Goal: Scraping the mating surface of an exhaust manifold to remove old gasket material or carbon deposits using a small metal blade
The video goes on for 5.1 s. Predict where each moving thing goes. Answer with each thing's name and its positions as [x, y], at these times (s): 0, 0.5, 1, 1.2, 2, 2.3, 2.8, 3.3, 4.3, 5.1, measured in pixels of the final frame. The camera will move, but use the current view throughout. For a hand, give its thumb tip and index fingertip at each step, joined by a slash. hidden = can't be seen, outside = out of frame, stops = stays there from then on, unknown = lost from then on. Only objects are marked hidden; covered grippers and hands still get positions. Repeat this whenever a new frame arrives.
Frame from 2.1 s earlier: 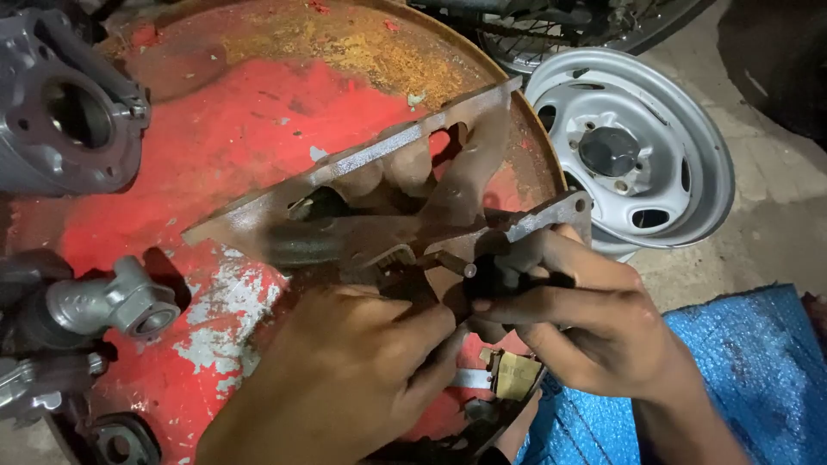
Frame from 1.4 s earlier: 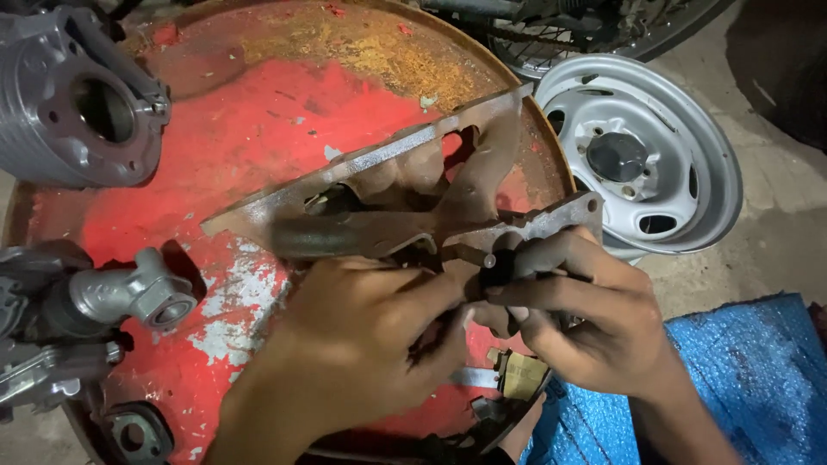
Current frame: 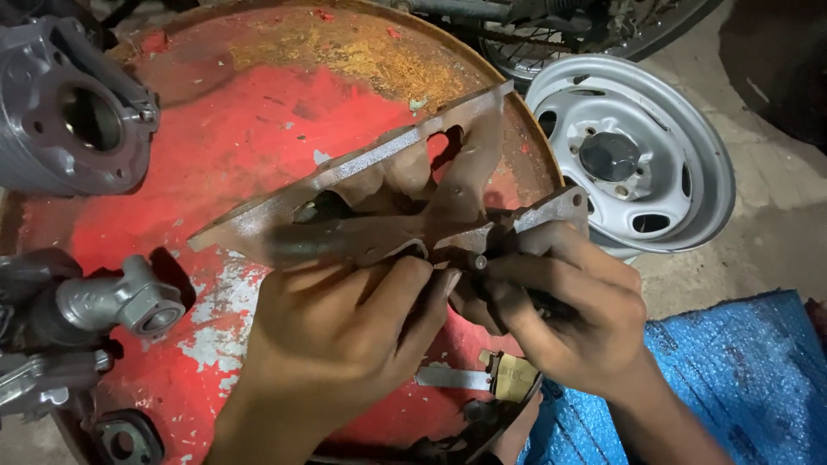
left hand: [452, 265]/[414, 295] [444, 262]/[407, 298] [437, 265]/[414, 302] [437, 272]/[423, 294] [432, 264]/[407, 295] [427, 262]/[412, 292] [426, 270]/[412, 293] [425, 281]/[426, 277] [442, 265]/[419, 294] [438, 271]/[428, 281]
right hand: [501, 271]/[493, 269] [497, 265]/[502, 264] [492, 266]/[511, 257] [494, 273]/[513, 253] [504, 266]/[511, 267] [490, 263]/[510, 261] [483, 271]/[513, 270] [487, 280]/[521, 283] [498, 264]/[522, 269] [494, 274]/[517, 281]

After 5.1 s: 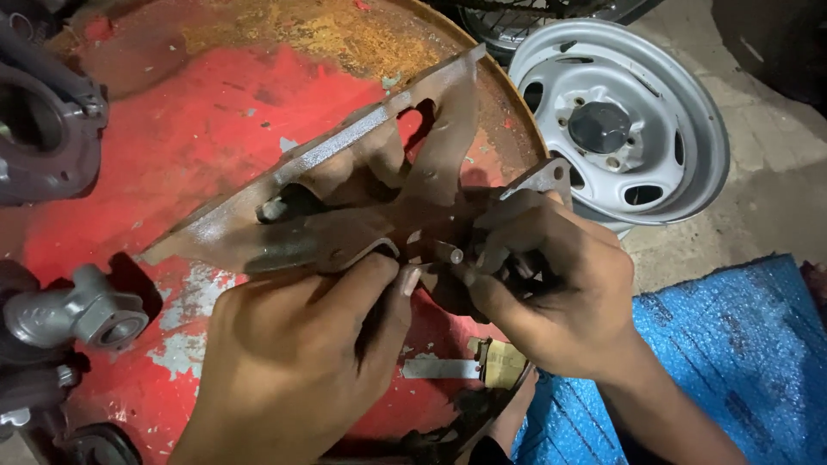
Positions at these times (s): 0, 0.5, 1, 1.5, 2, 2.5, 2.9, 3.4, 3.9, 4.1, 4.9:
rusty cast-iron exhaust manifold: [381, 207] [381, 207] [381, 207] [381, 207] [384, 193] [361, 200] [354, 201] [359, 184] [369, 181] [375, 173] [352, 148]
small thin dark scraper blade: [437, 267] [443, 265] [447, 282] [476, 275] [454, 263] [444, 314] [547, 194] hidden hidden hidden hidden
left hand: [403, 265]/[392, 276] [409, 262]/[398, 274] [413, 277]/[405, 282] [357, 312]/[330, 334] [325, 243]/[358, 205] [245, 197]/[299, 188] [241, 210]/[271, 171] [506, 366]/[466, 262] [461, 274]/[460, 271] [462, 273]/[453, 281] [424, 209]/[423, 233]
right hand: [468, 263]/[492, 269] [481, 255]/[494, 263] [477, 263]/[493, 283] [483, 263]/[517, 261] [471, 264]/[540, 274] [441, 315]/[489, 301] [571, 209]/[553, 190] [497, 260]/[501, 260] [488, 285]/[502, 280] [496, 282]/[504, 285] [447, 255]/[467, 264]

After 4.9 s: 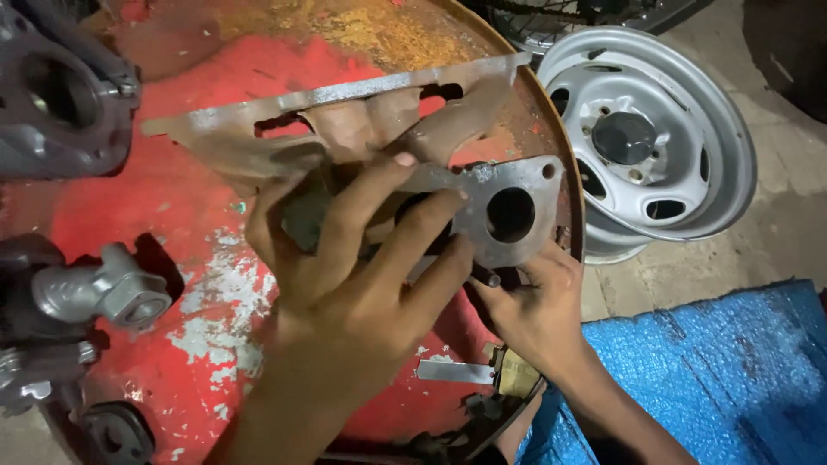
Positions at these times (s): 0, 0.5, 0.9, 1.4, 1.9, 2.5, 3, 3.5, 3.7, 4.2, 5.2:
rusty cast-iron exhaust manifold: [385, 149] [368, 162] stops
small thin dark scraper blade: hidden [538, 268] [566, 259] [385, 205] [388, 205] [396, 222] [398, 227] [399, 230] [399, 235] [398, 241] [397, 216]
left hand: [460, 217]/[458, 242] [445, 281]/[421, 241] [309, 248]/[315, 270] [354, 205]/[328, 224] [360, 212]/[334, 233] [364, 228]/[352, 243] [366, 237]/[363, 244] [378, 235]/[354, 261] [377, 245]/[363, 248] [377, 249]/[354, 262] [368, 223]/[346, 226]
right hand: [468, 262]/[489, 273] [548, 281]/[548, 286] [572, 261]/[579, 262] [417, 200]/[423, 173] [429, 203]/[430, 182] [433, 221]/[432, 199] [424, 225]/[436, 206] [417, 228]/[435, 214] [435, 222]/[449, 217] [431, 237]/[446, 234] [427, 214]/[434, 198]

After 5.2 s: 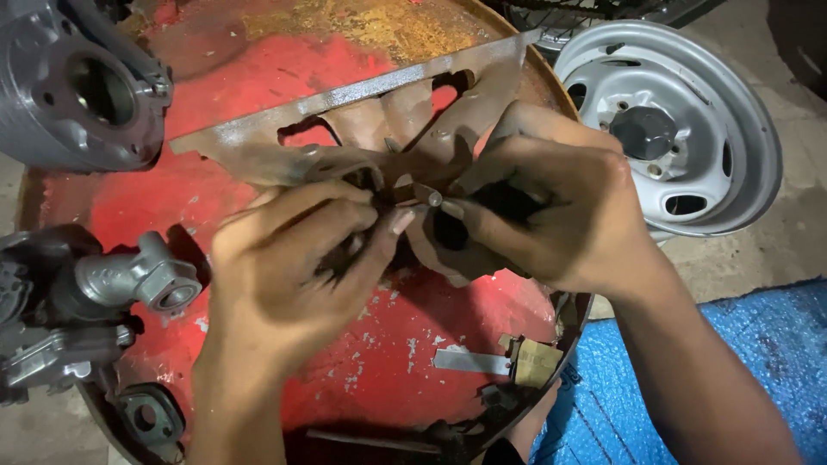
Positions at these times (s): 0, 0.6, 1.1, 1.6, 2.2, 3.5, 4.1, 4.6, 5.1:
small thin dark scraper blade: [424, 204] [431, 234] [429, 222] [431, 225] [431, 223] [418, 246] [419, 244] [423, 240] [438, 263]
left hand: [396, 210]/[376, 213] [412, 252]/[395, 255] [411, 223]/[390, 236] [413, 239]/[393, 232] [403, 227]/[399, 227] [398, 261]/[392, 252] [394, 251]/[384, 246] [396, 248]/[389, 251] [409, 284]/[422, 279]
right hand: [452, 203]/[459, 187] [454, 234]/[468, 230] [459, 222]/[469, 210] [451, 228]/[468, 228] [451, 232]/[490, 237] [448, 250]/[455, 246] [457, 242]/[454, 238] [465, 231]/[456, 230] [479, 256]/[461, 264]

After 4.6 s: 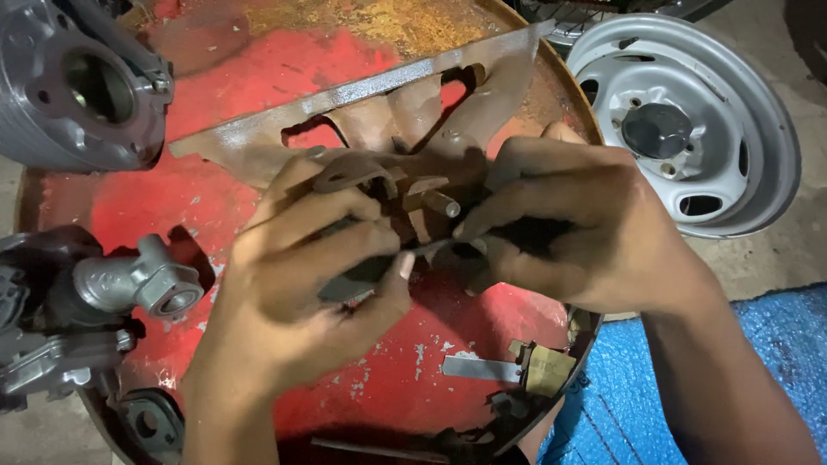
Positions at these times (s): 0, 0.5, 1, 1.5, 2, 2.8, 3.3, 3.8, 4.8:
small thin dark scraper blade: [433, 247] [448, 270] [450, 266] [437, 239] [441, 227] [441, 225] [432, 216] [434, 219] [437, 242]
left hand: [404, 255]/[398, 258] [418, 292]/[432, 287] [428, 283]/[422, 292] [410, 261]/[400, 252] [404, 241]/[390, 232] [408, 222]/[388, 235] [395, 213]/[373, 226] [395, 221]/[392, 212] [403, 250]/[398, 273]
right hand: [478, 237]/[468, 236] [492, 264]/[474, 272] [484, 255]/[477, 266] [469, 237]/[469, 234] [490, 226]/[483, 219] [475, 241]/[491, 226] [488, 210]/[484, 220] [485, 222]/[475, 228] [477, 236]/[479, 254]

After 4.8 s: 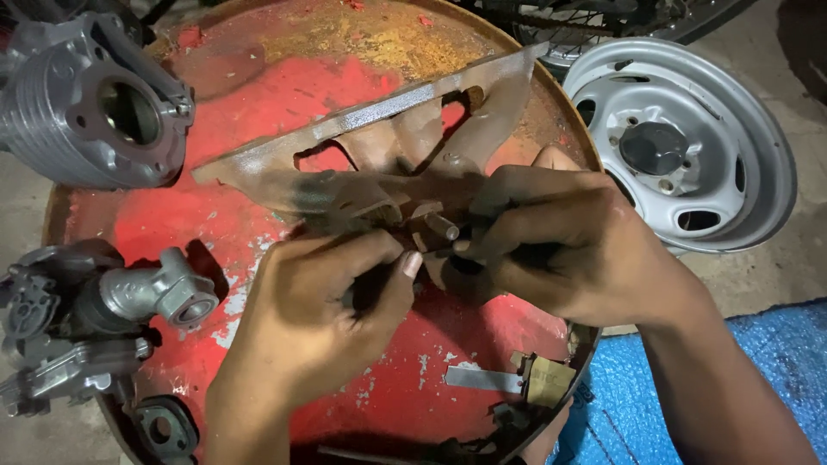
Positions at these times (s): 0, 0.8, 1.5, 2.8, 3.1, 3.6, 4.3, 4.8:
small thin dark scraper blade: [438, 253] [440, 242] [440, 236] [440, 259] [438, 244] [442, 259] [439, 245] [444, 247]
left hand: [407, 261]/[402, 283] [411, 242]/[416, 249] [412, 239]/[404, 252] [414, 272]/[419, 278] [405, 255]/[391, 275] [410, 265]/[434, 249] [402, 261]/[399, 256] [412, 256]/[411, 270]
right hand: [476, 248]/[477, 265] [481, 242]/[478, 256] [486, 232]/[478, 245] [481, 250]/[485, 271] [486, 233]/[489, 258] [479, 258]/[475, 259] [483, 236]/[477, 248] [486, 244]/[478, 252]

